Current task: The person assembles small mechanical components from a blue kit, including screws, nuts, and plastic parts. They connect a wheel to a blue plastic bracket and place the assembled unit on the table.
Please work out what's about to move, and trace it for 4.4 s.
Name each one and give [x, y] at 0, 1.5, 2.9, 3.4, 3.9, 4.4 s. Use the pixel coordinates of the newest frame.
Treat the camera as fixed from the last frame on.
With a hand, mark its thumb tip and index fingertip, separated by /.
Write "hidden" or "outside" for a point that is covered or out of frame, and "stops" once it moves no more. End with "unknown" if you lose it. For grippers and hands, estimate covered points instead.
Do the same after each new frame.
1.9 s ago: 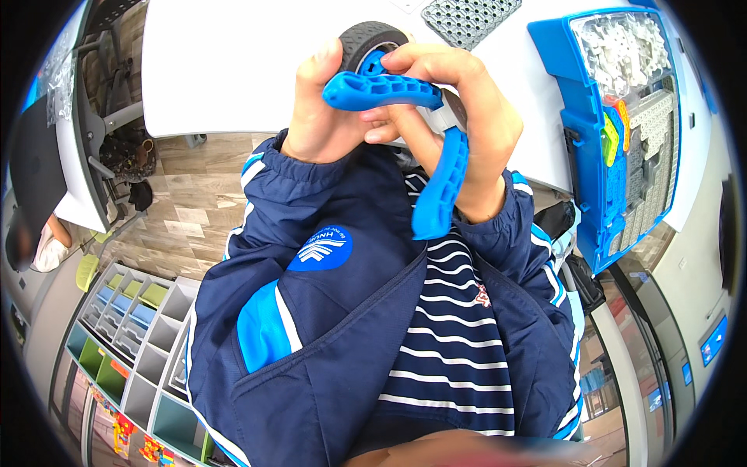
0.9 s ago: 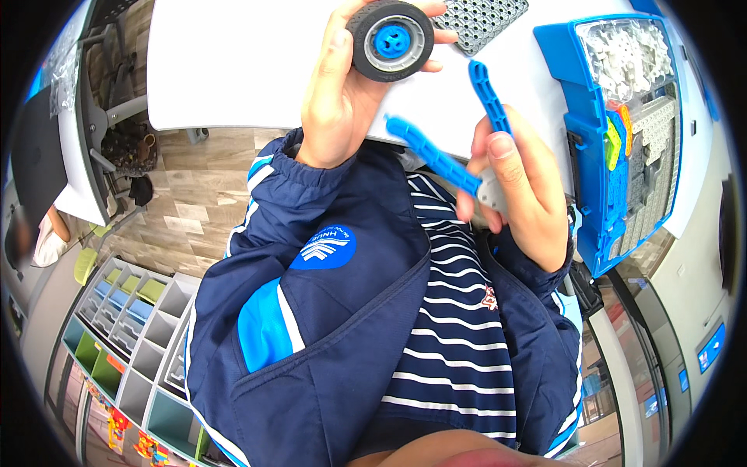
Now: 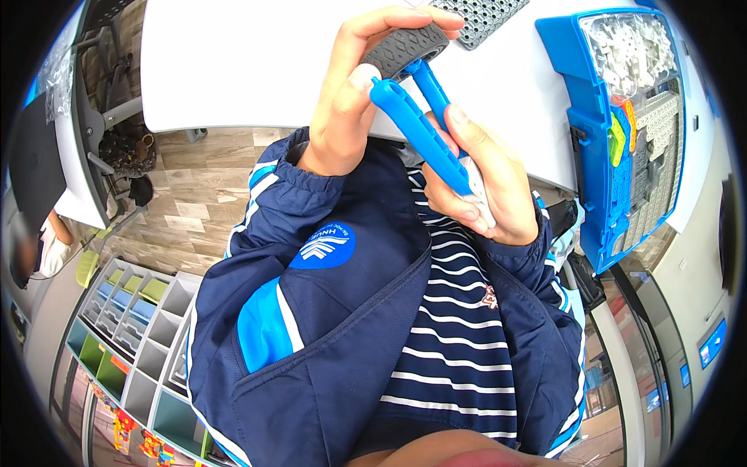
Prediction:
blue plastic pliers with grey jaws: [441, 146] [446, 185] [485, 174] hidden hidden [517, 133]
black tyre wheel with grey rim: [405, 50] [363, 83] [315, 64] stops
small round blue hub: hidden [374, 156] [371, 157] [381, 185] [318, 7] outside
left hand: [371, 67]/[418, 14] [342, 39]/[365, 27] [372, 167]/[376, 153] [384, 197]/[392, 181] [306, 32]/outside [322, 69]/[299, 20]
right hand: [465, 101]/[448, 158] [431, 176]/[427, 166] [462, 147]/[444, 132] unknown

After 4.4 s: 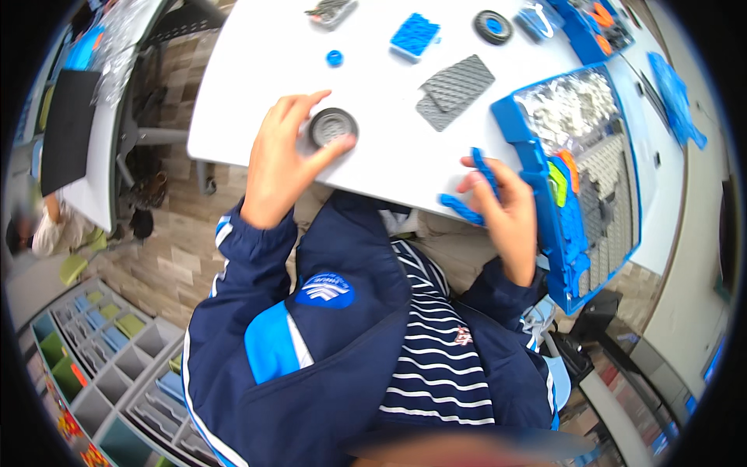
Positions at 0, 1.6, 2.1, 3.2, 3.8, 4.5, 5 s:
blue plastic pliers with grey jaws: [476, 193] [470, 204] [475, 201] [482, 201] [493, 193] [447, 218] [448, 204]
black tyre wheel with blue centre: [493, 27] [493, 27] [493, 27] [493, 27] [497, 31] [409, 146] [407, 146]
left hand: [338, 139]/[328, 99] outside outside outside [486, 41]/[501, 16] [412, 156]/[417, 116] [417, 170]/[411, 110]
right hand: [470, 177]/[465, 164] [470, 199]/[456, 180] [474, 195]/[459, 177] [483, 193]/[465, 178] [492, 186]/[474, 173] [454, 192]/[447, 195] [423, 194]/[443, 175]

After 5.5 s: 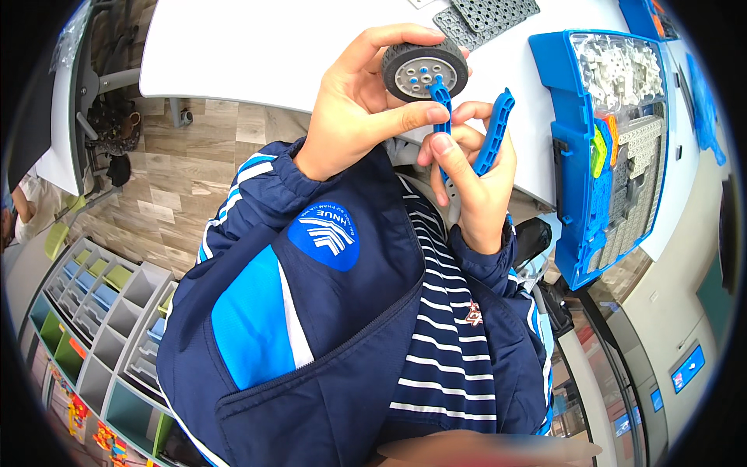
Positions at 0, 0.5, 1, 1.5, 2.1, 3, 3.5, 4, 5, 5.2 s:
left hand: [442, 114]/[438, 37] [443, 111]/[439, 43] [440, 107]/[431, 30] [429, 105]/[422, 37] [444, 101]/[444, 31] [440, 95]/[444, 28] [439, 102]/[447, 45] [446, 109]/[434, 15] stops
right hand: [434, 138]/[455, 114] [431, 141]/[452, 118] [436, 137]/[453, 119] [432, 138]/[445, 121] [438, 134]/[454, 120] [428, 136]/[442, 113] stops

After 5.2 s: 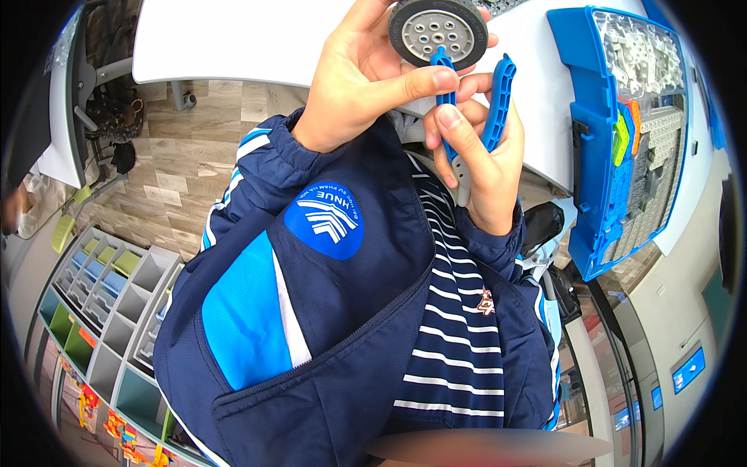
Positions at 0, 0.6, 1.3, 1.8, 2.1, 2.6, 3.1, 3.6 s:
blue plastic pliers with grey jaws: [470, 123] [468, 123] [513, 61] [532, 66] [529, 58] [551, 88] [513, 113] [544, 117]
black tyre wheel with blue centre: [438, 33] [434, 34] [452, 28] [494, 47] [511, 62] [440, 9] [462, 7] [466, 6]
left hand: [457, 78]/outside [451, 77]/outside [456, 44]/outside [452, 46]/[480, 26] [491, 94]/[489, 32] [476, 51]/outside [481, 51]/outside [465, 26]/outside
right hand: [440, 108]/[455, 89] [444, 109]/[455, 91] [476, 53]/[479, 29] [510, 43]/[506, 22] [518, 35]/[510, 17] [529, 67]/[536, 37] [519, 90]/[543, 48] [487, 100]/[560, 56]

